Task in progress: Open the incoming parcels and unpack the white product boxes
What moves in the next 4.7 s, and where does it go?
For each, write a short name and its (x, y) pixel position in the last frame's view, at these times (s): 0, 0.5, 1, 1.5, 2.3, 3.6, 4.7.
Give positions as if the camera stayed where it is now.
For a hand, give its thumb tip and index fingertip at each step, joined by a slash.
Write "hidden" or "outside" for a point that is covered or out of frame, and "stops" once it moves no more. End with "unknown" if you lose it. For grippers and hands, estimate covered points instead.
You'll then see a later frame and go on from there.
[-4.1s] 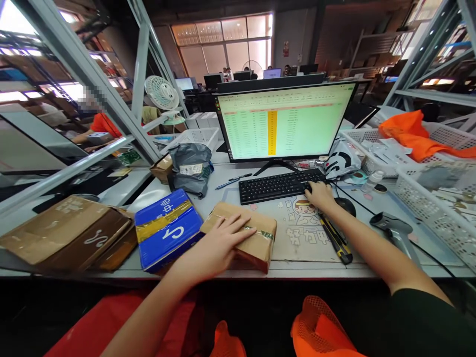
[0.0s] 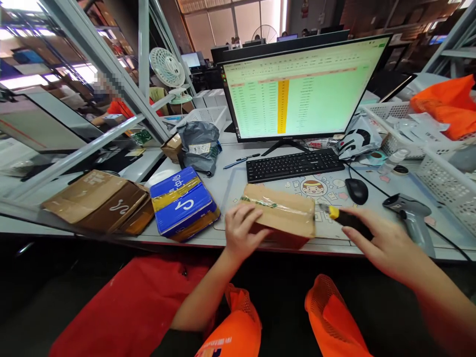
small brown cardboard box: (278, 215) (288, 210) (288, 213) (292, 214) (297, 217) (296, 218) (298, 234)
yellow and black utility knife: (347, 219) (298, 221) (303, 219) (374, 209) (373, 236) stops
white product box: hidden hidden hidden hidden hidden (296, 207) (297, 219)
left hand: (269, 225)/(261, 213) (290, 231)/(290, 229) (289, 233)/(290, 230) (291, 227)/(288, 225) (304, 200)/(319, 191) (294, 179)/(289, 179) (273, 232)/(276, 208)
right hand: (345, 229)/(338, 209) (312, 231)/(309, 222) (313, 227)/(313, 219) (368, 208)/(373, 208) (328, 209)/(322, 193) (337, 239)/(330, 230) (357, 229)/(324, 219)

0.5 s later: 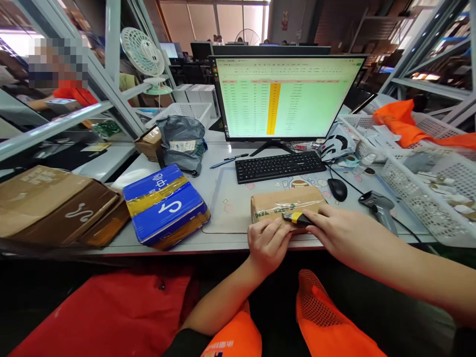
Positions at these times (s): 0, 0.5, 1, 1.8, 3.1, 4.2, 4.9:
small brown cardboard box: (287, 208) (287, 210) (292, 212) (292, 215) (292, 216) (294, 231) (309, 231)
yellow and black utility knife: (299, 218) (303, 216) (355, 205) (362, 227) stops
white product box: hidden hidden hidden hidden (291, 206) (292, 218) (304, 210)
left hand: (289, 229)/(290, 226) (288, 230)/(290, 227) (292, 224)/(288, 223) (300, 198)/(312, 190) (288, 179)/(283, 179) (272, 231)/(273, 207) (287, 217)/(300, 189)
right hand: (311, 227)/(307, 218) (312, 222)/(310, 215) (350, 205)/(353, 204) (321, 206)/(313, 191) (330, 233)/(326, 225) (345, 223)/(315, 216) unknown

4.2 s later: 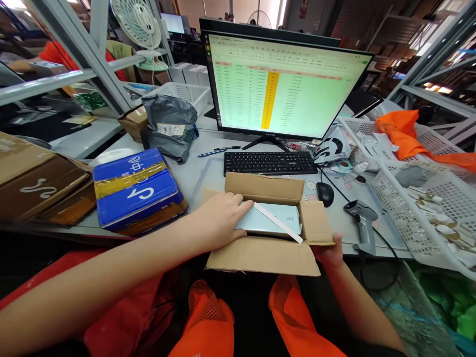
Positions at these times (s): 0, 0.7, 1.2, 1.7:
small brown cardboard box: (268, 234) (277, 238) (261, 231) (261, 234)
white product box: (269, 219) (279, 214) (268, 211) (267, 210)
left hand: (243, 231)/(249, 207) (255, 220)/(276, 192) (242, 215)/(257, 198) (239, 212)/(260, 195)

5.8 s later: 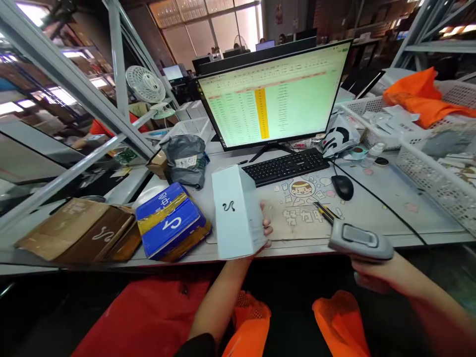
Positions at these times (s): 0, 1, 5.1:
grey barcode scanner: (361, 244) (393, 207) hidden
white product box: (237, 212) (229, 220) hidden
blue parcel with yellow tape: (171, 222) (171, 222) (237, 224)
left hand: (240, 212)/(262, 205) (228, 231)/(228, 226) (217, 250)/(252, 263)
right hand: (350, 259)/(336, 243) (395, 207)/(406, 211) unknown

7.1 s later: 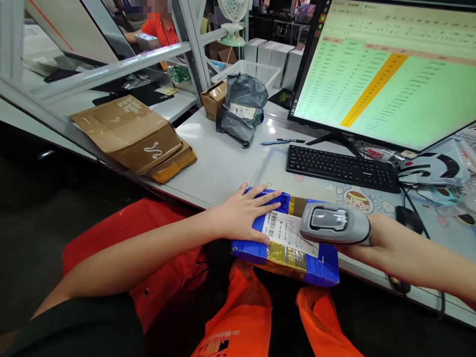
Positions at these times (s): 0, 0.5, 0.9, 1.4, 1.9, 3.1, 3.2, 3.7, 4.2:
grey barcode scanner: (335, 225) (328, 254) (323, 277) (317, 306) (302, 312) (283, 311) (284, 310) outside outside
blue parcel with yellow tape: (285, 237) (287, 233) (288, 231) (293, 228) (291, 228) (302, 221) (310, 223) (335, 245) (345, 256)
left hand: (270, 241)/(281, 205) (271, 233)/(279, 197) (261, 197)/(264, 196) (272, 192)/(267, 197) (279, 185)/(267, 194) (323, 177)/(298, 181) (342, 182)/(314, 180) (414, 228)/(377, 203) (438, 254)/(399, 221)

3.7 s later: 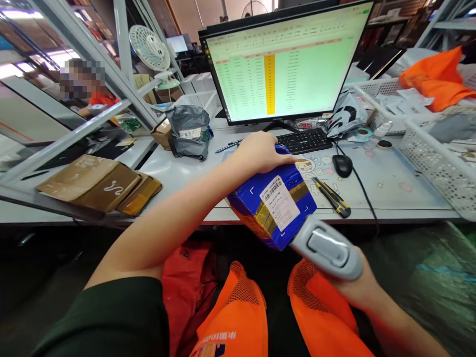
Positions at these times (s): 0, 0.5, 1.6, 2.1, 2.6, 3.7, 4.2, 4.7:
grey barcode scanner: (327, 250) (386, 259) (405, 178) stops
yellow and black utility knife: (332, 198) (332, 198) (332, 198) (332, 198) (332, 198) (328, 187) (276, 189) (344, 181)
blue parcel with yellow tape: (272, 201) (280, 206) (244, 202) (250, 198) (246, 186) (238, 170) (238, 169) (206, 180)
left hand: (299, 162)/(279, 156) (316, 171)/(292, 162) (223, 170)/(221, 180) (201, 208)/(205, 199) (216, 203)/(202, 193) (255, 187)/(250, 171) (254, 186)/(250, 184) (171, 196)/(179, 191)
right hand: (311, 266)/(304, 241) (358, 273)/(353, 240) (378, 157)/(382, 163) (295, 146)/(299, 139) (291, 188)/(279, 179) (326, 196)/(329, 191) (282, 197)/(272, 185) (341, 183)/(341, 174)

